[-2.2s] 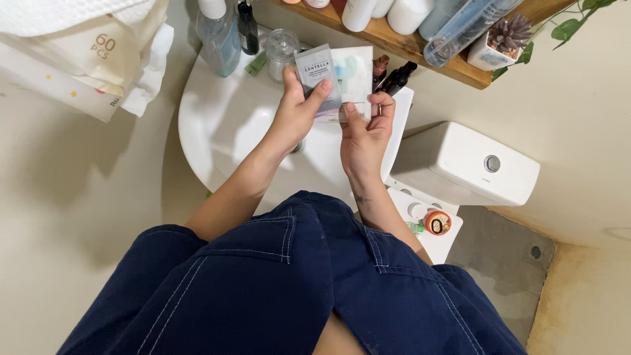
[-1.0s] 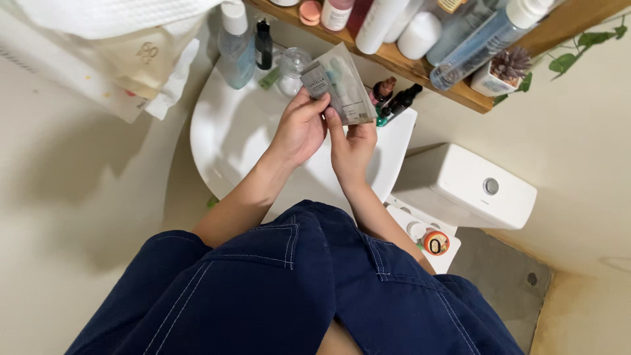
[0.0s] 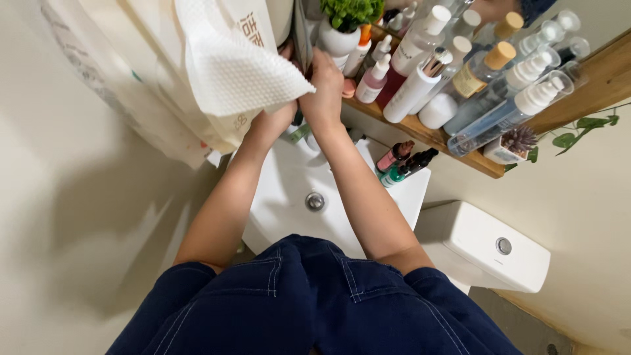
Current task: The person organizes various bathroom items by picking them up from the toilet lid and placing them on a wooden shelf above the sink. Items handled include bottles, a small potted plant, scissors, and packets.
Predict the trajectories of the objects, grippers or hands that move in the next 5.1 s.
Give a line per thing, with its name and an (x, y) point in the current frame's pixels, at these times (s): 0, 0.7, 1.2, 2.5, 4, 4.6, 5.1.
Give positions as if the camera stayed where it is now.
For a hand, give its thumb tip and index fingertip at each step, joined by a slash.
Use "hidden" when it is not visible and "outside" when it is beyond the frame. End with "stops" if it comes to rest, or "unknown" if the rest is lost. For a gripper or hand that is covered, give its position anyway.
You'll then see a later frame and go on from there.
green tube: (422, 288) (422, 288) (422, 288) (422, 288) (422, 288) (405, 292) (423, 293)
blue and white tube: hidden hidden hidden hidden (443, 312) (421, 313) (429, 320)
left hand: (299, 71)/(289, 39) (309, 89)/(289, 50) (299, 86)/(293, 64) (299, 92)/(277, 56) (428, 305)/(434, 294) (401, 301)/(411, 286) (431, 305)/(431, 289)
right hand: (294, 66)/(306, 52) (295, 71)/(307, 55) (296, 72)/(305, 59) (342, 101)/(347, 88) outside (409, 316)/(426, 312) (417, 320)/(428, 316)

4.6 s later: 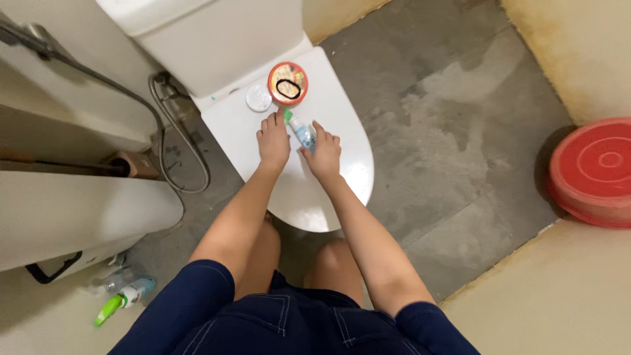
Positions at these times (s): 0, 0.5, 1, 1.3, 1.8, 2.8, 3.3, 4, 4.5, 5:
green tube: (287, 118) (246, 124) hidden hidden hidden hidden hidden hidden hidden hidden
blue and white tube: (303, 132) (302, 139) outside hidden hidden hidden hidden hidden hidden hidden
left hand: (288, 136)/(279, 108) (261, 132)/(249, 107) outside unknown
right hand: (300, 149)/(314, 120) (297, 152)/(307, 130) outside unknown

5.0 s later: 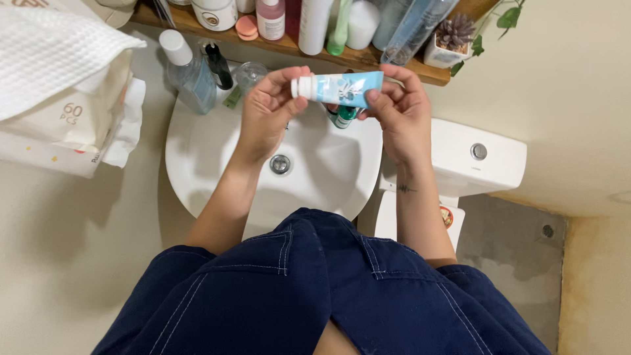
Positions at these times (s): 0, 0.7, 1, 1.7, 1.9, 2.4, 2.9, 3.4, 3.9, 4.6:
blue and white tube: (338, 88) (355, 84) (340, 116) (334, 156) (333, 156) (320, 112) (325, 104) (325, 91) outside outside
left hand: (305, 101)/(301, 74) (338, 94)/(303, 48) (339, 118)/(339, 69) (339, 154)/(337, 123) (338, 153)/(338, 114) (311, 123)/(284, 89) (307, 111)/(278, 89) (279, 88)/(220, 29) (273, 64)/(210, 15) (274, 45)/(212, 5)
right hand: (372, 91)/(382, 67) (366, 92)/(372, 61) (335, 148)/(353, 66) (350, 121)/(319, 142) (347, 122)/(302, 124) (324, 137)/(332, 102) (344, 114)/(343, 85) (346, 99)/(349, 66) outside outside

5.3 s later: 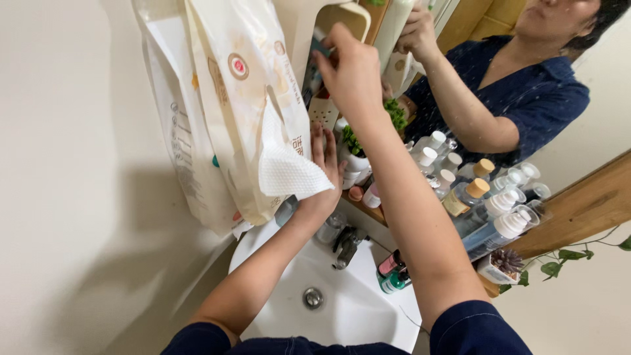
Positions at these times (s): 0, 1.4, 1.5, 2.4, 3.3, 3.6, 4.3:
cream toothbrush holder with rotating cover: (323, 64) (317, 65) (322, 65) (321, 65) (321, 73) (320, 82) hidden
left hand: (344, 163)/(326, 131) (344, 164)/(318, 131) (343, 162)/(318, 129) (340, 124)/(315, 88) (320, 124)/(307, 90) (327, 151)/(322, 116) (423, 316)/(441, 292)
right hand: (318, 52)/(331, 47) (336, 84)/(353, 57) (338, 84)/(355, 55) (323, 80)/(355, 49) (319, 89)/(355, 53) (315, 92)/(353, 58) (418, 334)/(457, 325)

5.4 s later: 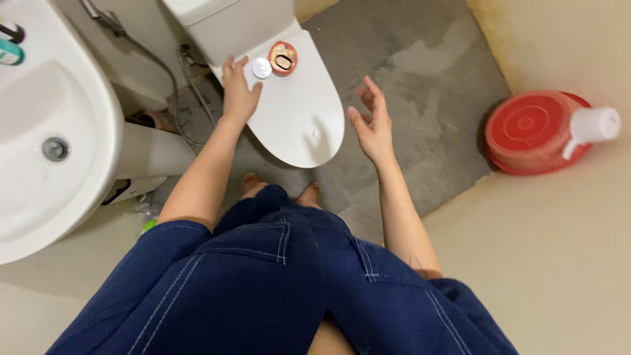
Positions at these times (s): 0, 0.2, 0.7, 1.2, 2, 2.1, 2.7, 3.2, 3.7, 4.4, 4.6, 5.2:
small round white jar: (261, 68) (261, 68) (291, 90) (356, 101) (312, 123) (287, 137) (59, 210) outside outside (205, 98) (214, 54) (151, 6)
orange-lidded scrub jar: (283, 58) (283, 58) (283, 58) (290, 56) (288, 77) (262, 93) (34, 156) outside outside (150, 9) outside outside
black hair tie: (283, 62) (283, 62) (283, 62) (292, 57) (283, 83) (256, 104) outside outside outside (141, 55) (154, 23) (143, 11)
left hand: (260, 88)/(244, 61) (272, 95)/(257, 67) (295, 105)/(289, 80) (304, 59)/(293, 31) (291, 107)/(293, 53) (269, 136)/(268, 70) outside outside outside (136, 6)/(148, 35) outside outside
right hand: (349, 111)/(366, 81) (337, 108)/(351, 82) (343, 122)/(349, 108) (360, 95)/(357, 85) (321, 95)/(307, 93) (290, 96)/(272, 100) (55, 166)/(59, 155) outside/(7, 138) outside/(1, 123) (225, 51)/(223, 44) (248, 8)/(225, 9) outside

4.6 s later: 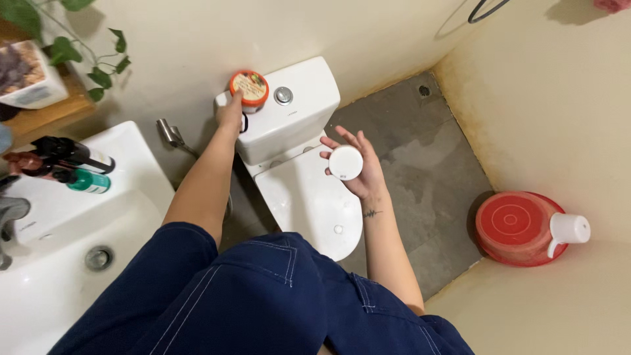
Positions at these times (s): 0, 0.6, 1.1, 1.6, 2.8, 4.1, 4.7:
small round white jar: (345, 163) (326, 134) (218, 151) (160, 194) (123, 210) (124, 169) (112, 175)
orange-lidded scrub jar: (248, 90) (254, 89) (253, 124) stops
black hair tie: (243, 122) (246, 116) (168, 159) (127, 209) (93, 244) (127, 188) (165, 196)
left hand: (240, 87)/(239, 101) (244, 82)/(240, 84) (150, 152)/(156, 130) (104, 205)/(94, 221) (146, 249)/(74, 211) (124, 173)/(120, 182) (144, 199)/(144, 193)
right hand: (362, 132)/(336, 128) (351, 110)/(322, 107) (238, 145)/(200, 123) (181, 181)/(122, 171) (146, 230)/(117, 173) (184, 220)/(166, 185) (175, 210)/(162, 194)

